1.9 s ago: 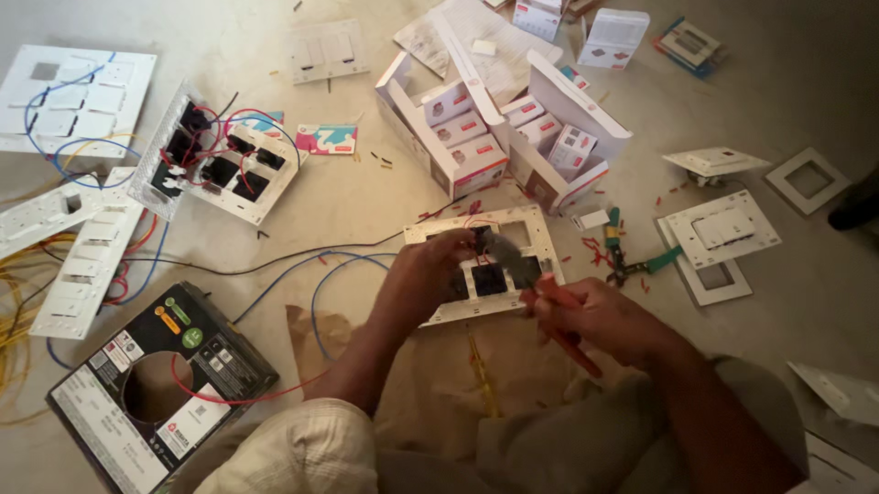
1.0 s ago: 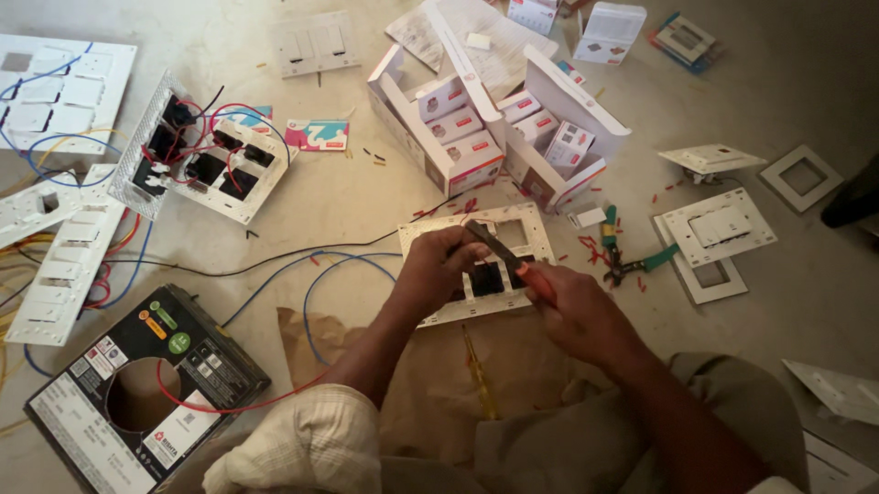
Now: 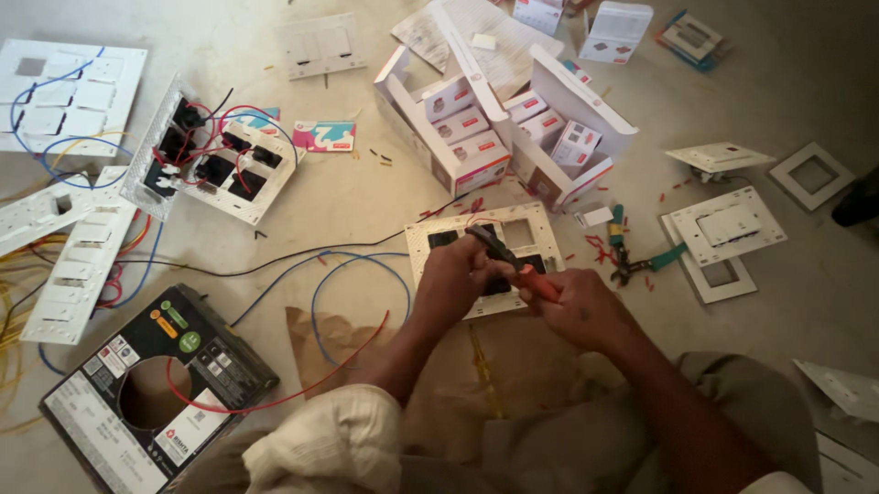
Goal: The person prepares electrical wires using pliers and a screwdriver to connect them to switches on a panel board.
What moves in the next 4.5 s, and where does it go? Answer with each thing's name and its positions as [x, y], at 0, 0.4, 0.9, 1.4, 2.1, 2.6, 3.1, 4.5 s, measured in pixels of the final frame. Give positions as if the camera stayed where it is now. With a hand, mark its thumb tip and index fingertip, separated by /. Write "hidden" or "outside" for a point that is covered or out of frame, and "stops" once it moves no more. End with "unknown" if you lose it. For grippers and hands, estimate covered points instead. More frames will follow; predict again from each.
red-handled pliers: [530, 279] [531, 285] [603, 261] [570, 248] stops
short red wire: [490, 257] [503, 249] [510, 252] [535, 274] [531, 274] [525, 272] stops
left hand: [505, 261]/[476, 271] [490, 249]/[467, 266] [494, 227]/[493, 229] [503, 275]/[506, 274] [501, 268]/[504, 263] stops
right hand: [524, 296]/[540, 309] [525, 274]/[515, 282] [594, 288]/[609, 282] [522, 281]/[531, 252] [518, 298]/[529, 258] [539, 265]/[534, 290] [544, 269]/[546, 278] [536, 270]/[529, 269]

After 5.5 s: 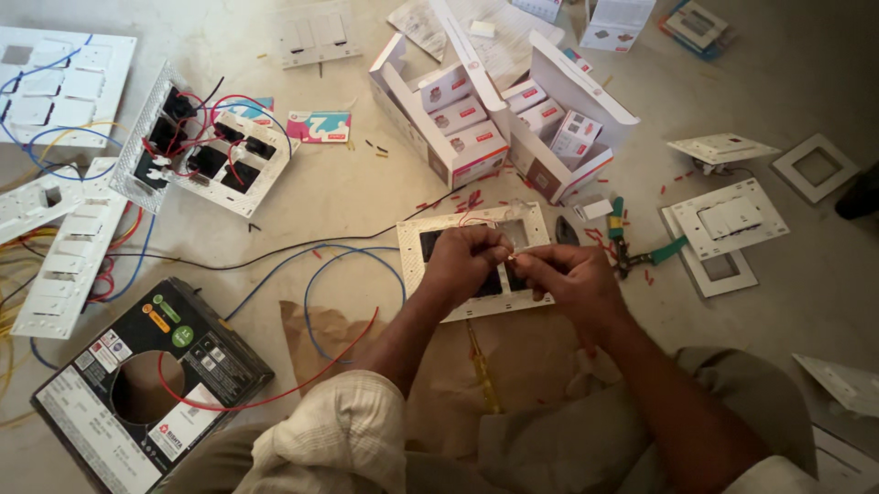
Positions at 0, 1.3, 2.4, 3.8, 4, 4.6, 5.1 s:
yellow screwdriver: [482, 368] [483, 368] [523, 283] [513, 297] [515, 298] [542, 303] [546, 303]
white switch panel with five black modules: [478, 262] [492, 245] [500, 235] [481, 248] stops
short red wire: [512, 261] [544, 255] stops
left hand: [504, 252]/[505, 251] [454, 230]/[442, 212] [462, 222]/[454, 192] [443, 208]/[457, 184] stops
right hand: [523, 262]/[516, 259] [481, 373]/[482, 354] [509, 286]/[516, 266] [505, 286]/[513, 283] [509, 289]/[518, 285] [517, 306]/[517, 288] [516, 302]/[515, 272]

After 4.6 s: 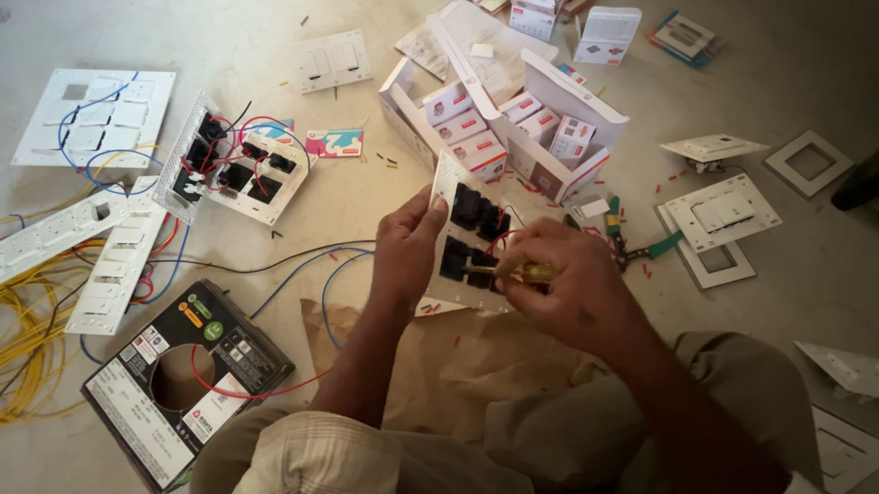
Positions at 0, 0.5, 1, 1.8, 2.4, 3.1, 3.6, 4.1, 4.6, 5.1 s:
yellow screwdriver: [515, 272] [522, 273] [521, 274] [523, 276] [554, 255] [550, 233] hidden hidden hidden [523, 274]
white switch panel with five black modules: [474, 237] [473, 236] [473, 237] [476, 236] [481, 238] [495, 235] [497, 236] [499, 238] [503, 238] [470, 242]
short red wire: [515, 232] [515, 232] [515, 232] [515, 232] [515, 232] [498, 236] [501, 238] [499, 236] [499, 239] [475, 224]
left hand: [442, 203]/[451, 181] [443, 201]/[454, 181] [446, 202]/[457, 180] [446, 203]/[454, 180] [446, 202]/[456, 187] [471, 206]/[482, 188] [471, 207]/[478, 183] [465, 211]/[476, 188] [462, 212]/[470, 188] [432, 205]/[443, 198]
right hand: [502, 285]/[504, 270] [503, 283]/[502, 257] [502, 286]/[505, 264] [509, 283]/[507, 256] [542, 260]/[556, 282] [507, 241]/[499, 245] [496, 247]/[496, 253] [488, 256]/[488, 255] [486, 260]/[486, 260] [529, 288]/[506, 261]

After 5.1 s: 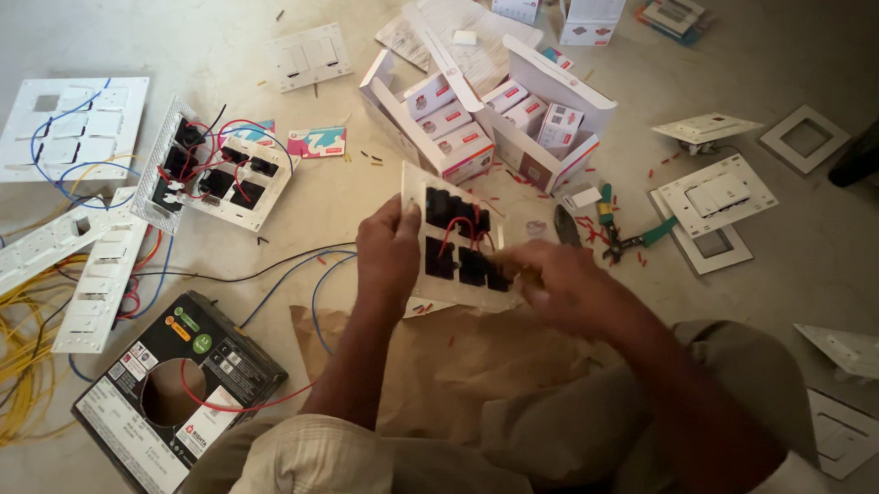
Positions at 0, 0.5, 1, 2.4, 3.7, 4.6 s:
yellow screwdriver: [511, 269] [501, 268] [502, 268] [477, 258] [499, 260] [496, 263]
right hand: [517, 283]/[493, 256] [488, 286]/[485, 257] [486, 285]/[488, 257] [474, 255]/[504, 254] [496, 275]/[505, 273] [480, 273]/[510, 267]

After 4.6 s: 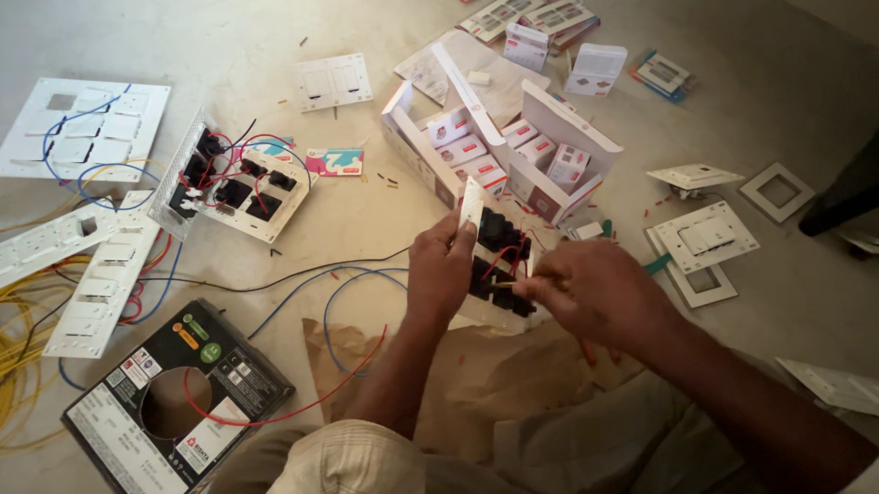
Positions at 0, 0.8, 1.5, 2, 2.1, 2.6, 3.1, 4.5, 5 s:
yellow screwdriver: [536, 284] [538, 284] [534, 285] [530, 288] [538, 288] [516, 292] [512, 293] [509, 291] [505, 291]
right hand: [523, 292]/[547, 289] [522, 299]/[540, 280] [516, 294]/[540, 290] [535, 297]/[552, 298] [507, 298]/[525, 272] [519, 311]/[527, 284] [523, 311]/[545, 295] [540, 298]/[522, 276] [514, 299]/[535, 291]

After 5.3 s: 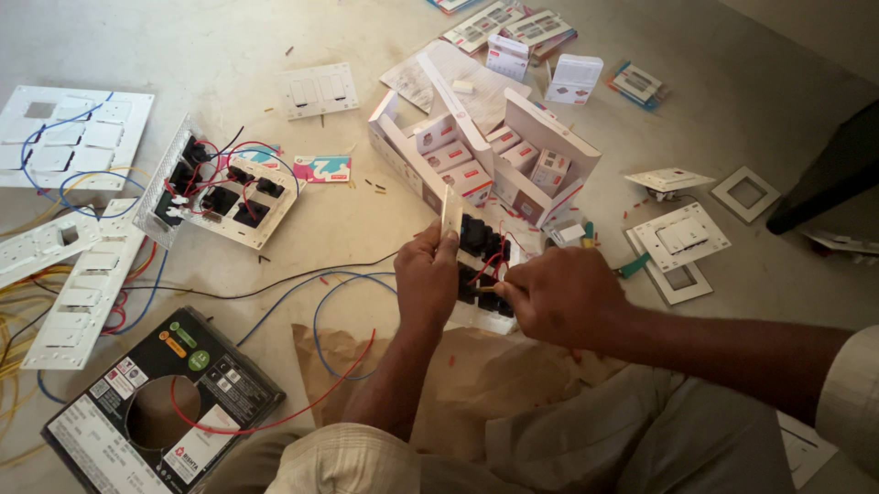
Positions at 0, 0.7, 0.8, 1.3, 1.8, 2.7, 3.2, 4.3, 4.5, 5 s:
yellow screwdriver: [496, 290] [489, 285] [489, 284] [480, 279] [482, 283] [557, 245] [579, 257] [563, 265] [565, 262] [564, 254]
white switch panel with five black modules: [478, 261] [476, 261] [474, 262] [466, 265] [463, 266] [472, 260] [495, 257] [502, 270] stops
left hand: [451, 232]/[458, 222] [448, 233]/[456, 218] [446, 234]/[450, 217] [434, 232]/[447, 229] [433, 234]/[443, 227] [429, 231]/[438, 225] [433, 232]/[441, 220] [461, 273]/[450, 248] [461, 271]/[455, 243] [465, 266]/[443, 255]
right hand: [499, 292]/[524, 300] [517, 298]/[512, 278] [523, 290]/[505, 267] [509, 279]/[504, 265] [511, 291]/[507, 279] [550, 251]/[554, 255] [556, 264]/[550, 273] [536, 261]/[560, 272] stops

